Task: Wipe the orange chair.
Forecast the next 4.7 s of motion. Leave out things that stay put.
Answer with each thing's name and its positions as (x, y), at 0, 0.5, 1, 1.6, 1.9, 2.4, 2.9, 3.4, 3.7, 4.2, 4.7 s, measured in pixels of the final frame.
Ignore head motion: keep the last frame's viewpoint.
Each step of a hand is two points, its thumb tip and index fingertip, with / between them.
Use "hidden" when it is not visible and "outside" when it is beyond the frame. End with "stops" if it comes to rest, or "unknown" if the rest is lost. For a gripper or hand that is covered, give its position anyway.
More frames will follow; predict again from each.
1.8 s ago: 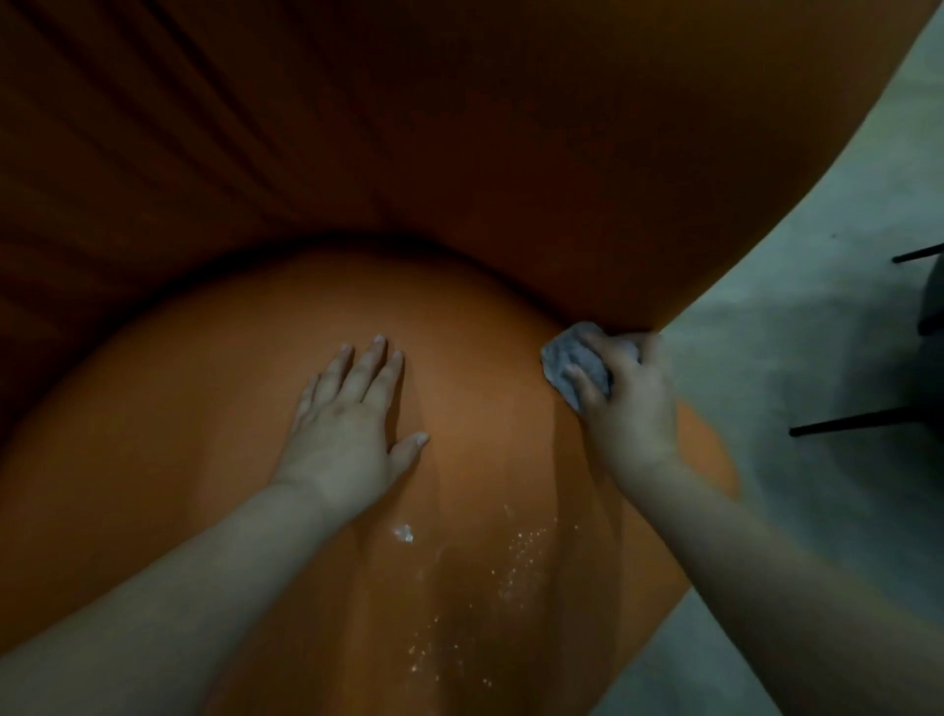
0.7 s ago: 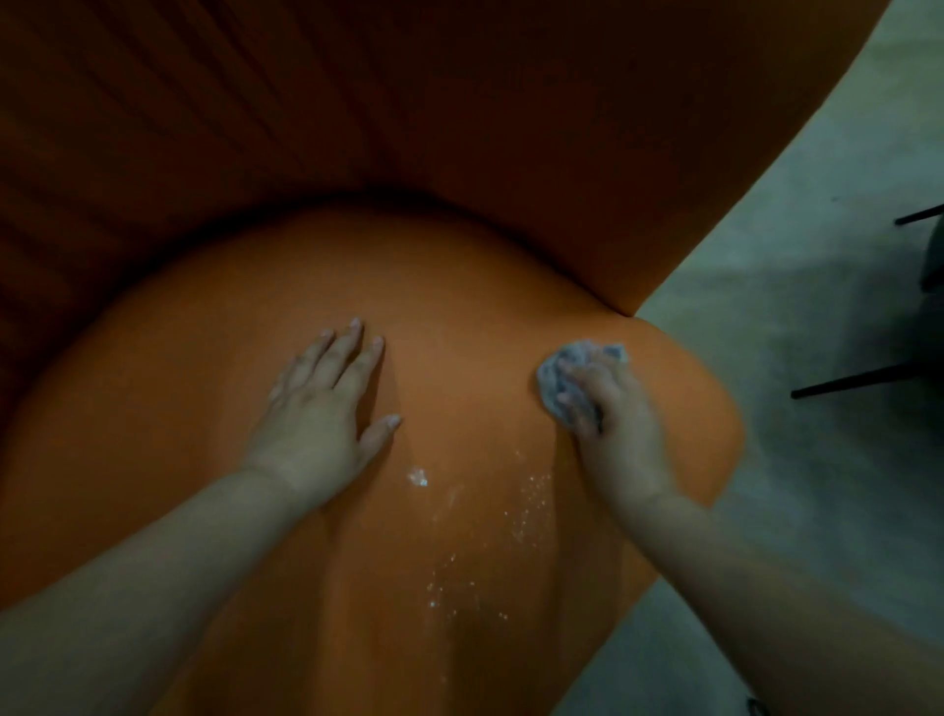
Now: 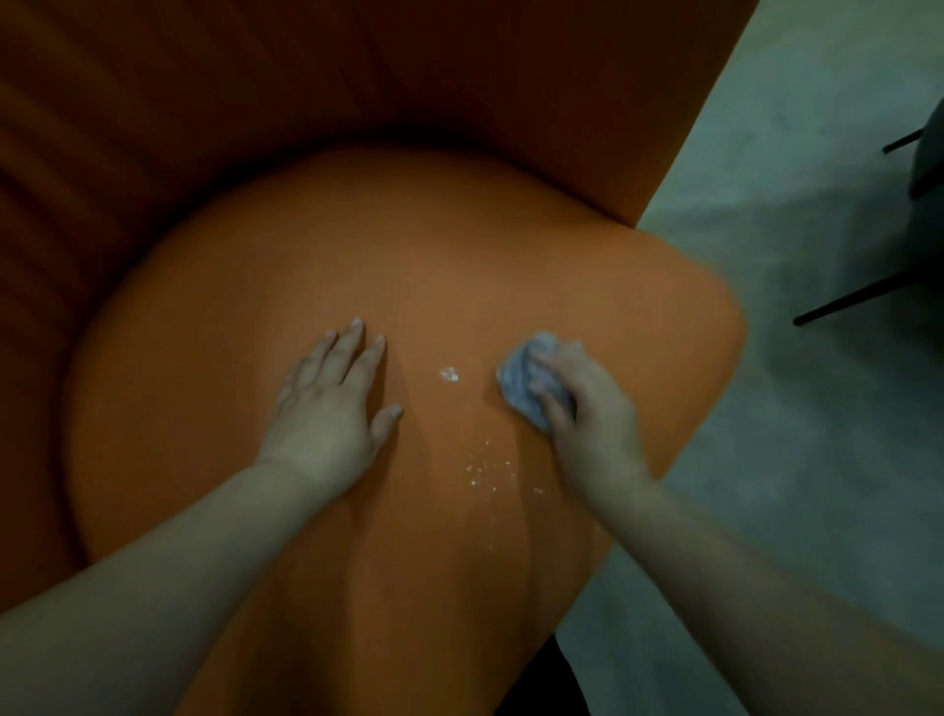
small grey cloth: (533, 381) (479, 348) (527, 398) (510, 497) (513, 515) (465, 491) hidden hidden hidden hidden hidden
left hand: (398, 396)/(375, 325) (387, 427)/(358, 354) (419, 494)/(383, 397) (410, 535)/(390, 435) (392, 555)/(378, 453) (152, 619)/(111, 462) unknown
right hand: (532, 389)/(530, 353) (482, 349)/(481, 317) (528, 412)/(516, 381) (516, 539)/(497, 493) (529, 545)/(501, 513) (445, 471)/(450, 411) unknown

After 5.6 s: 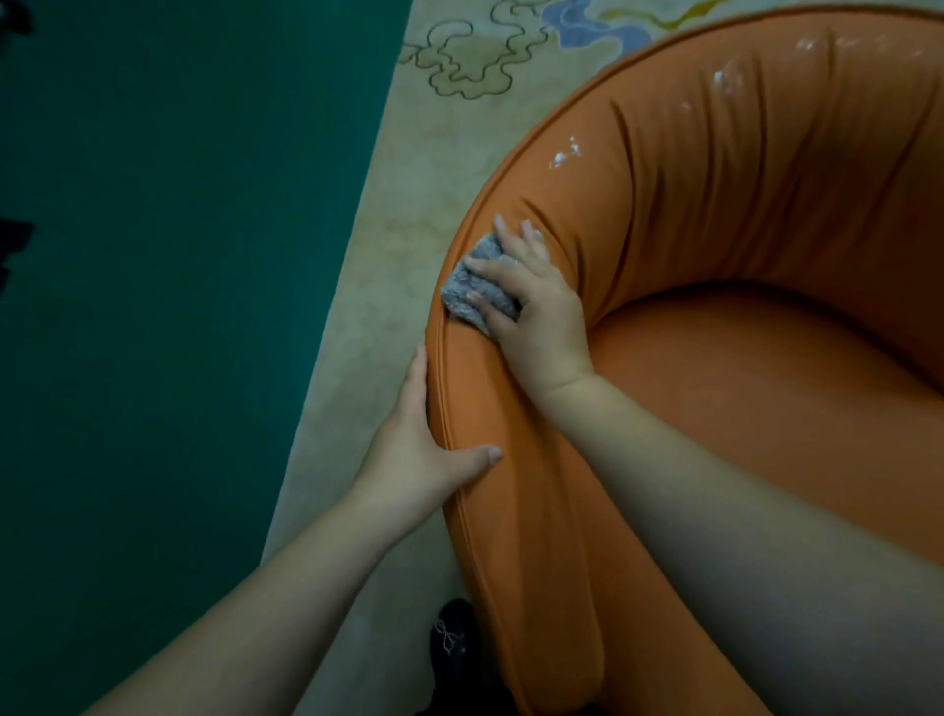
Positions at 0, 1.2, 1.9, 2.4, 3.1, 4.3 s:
small grey cloth: (482, 283) (596, 260) (572, 157) (616, 178) (613, 153) (649, 182)
left hand: (505, 448)/(417, 333) (551, 224)/(505, 152) (563, 205)/(521, 148) (564, 210)/(517, 145) stops
right hand: (474, 295)/(473, 268) (597, 245)/(610, 225) (550, 160)/(562, 140) (601, 175)/(620, 147) (590, 154)/(604, 128) (633, 174)/(649, 155)

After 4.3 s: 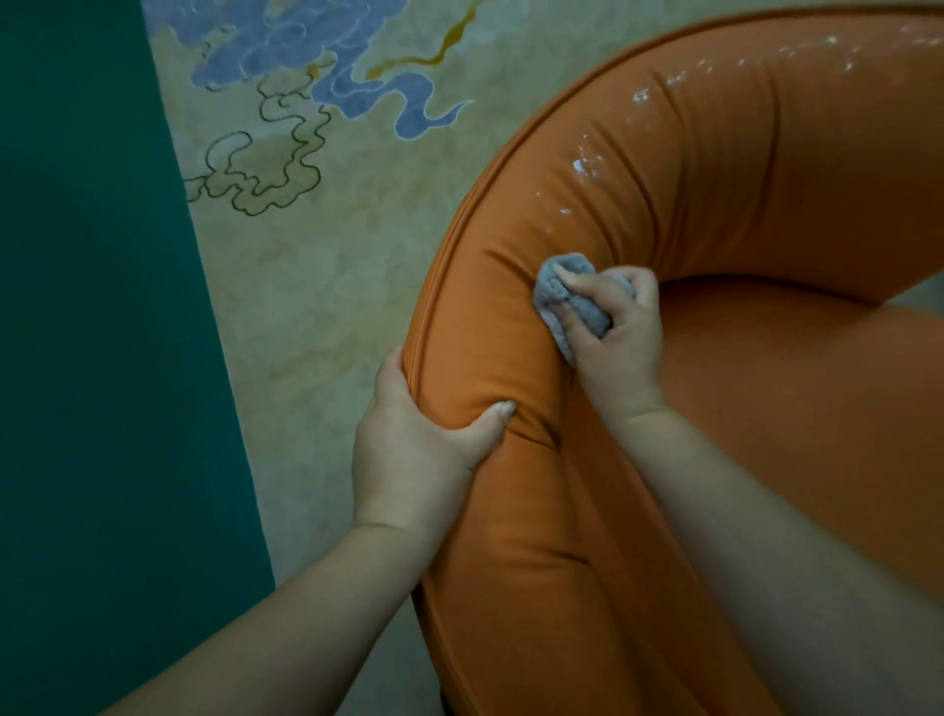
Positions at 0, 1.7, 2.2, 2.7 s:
small grey cloth: (574, 303) (578, 169) (589, 167) (628, 165)
left hand: (515, 402)/(403, 332) (569, 257)/(497, 149) unknown
right hand: (551, 301)/(558, 274) (550, 174)/(567, 136) (566, 172)/(580, 144) (611, 163)/(623, 136)

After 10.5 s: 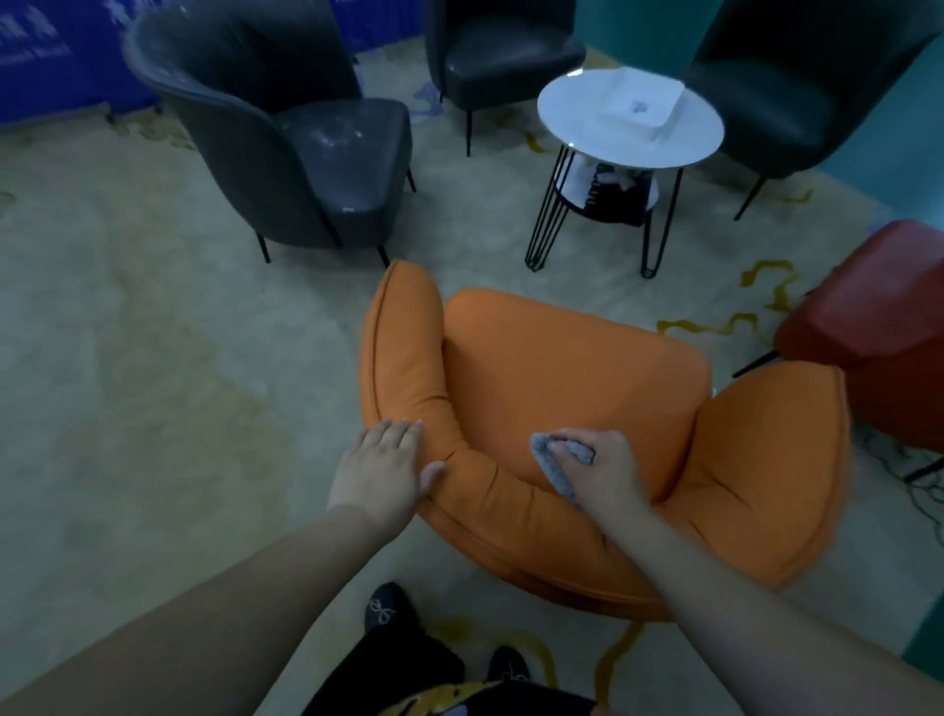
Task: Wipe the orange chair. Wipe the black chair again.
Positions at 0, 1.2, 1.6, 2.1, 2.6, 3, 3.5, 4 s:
small grey cloth: (559, 461) (305, 274) (330, 207) (359, 122) (391, 57) (385, 21) outside (330, 4)
left hand: (438, 455)/(415, 412) (211, 280)/(214, 253) (252, 208)/(255, 187) (298, 115)/(300, 99) (352, 53)/(352, 47) (374, 15)/(375, 20) outside outside
right hand: (553, 443)/(548, 440) (303, 262)/(310, 258) (328, 202)/(335, 194) (358, 116)/(366, 109) (383, 53)/(407, 34) (377, 23)/(393, 1) (348, 7)/outside (342, 16)/(342, 7)

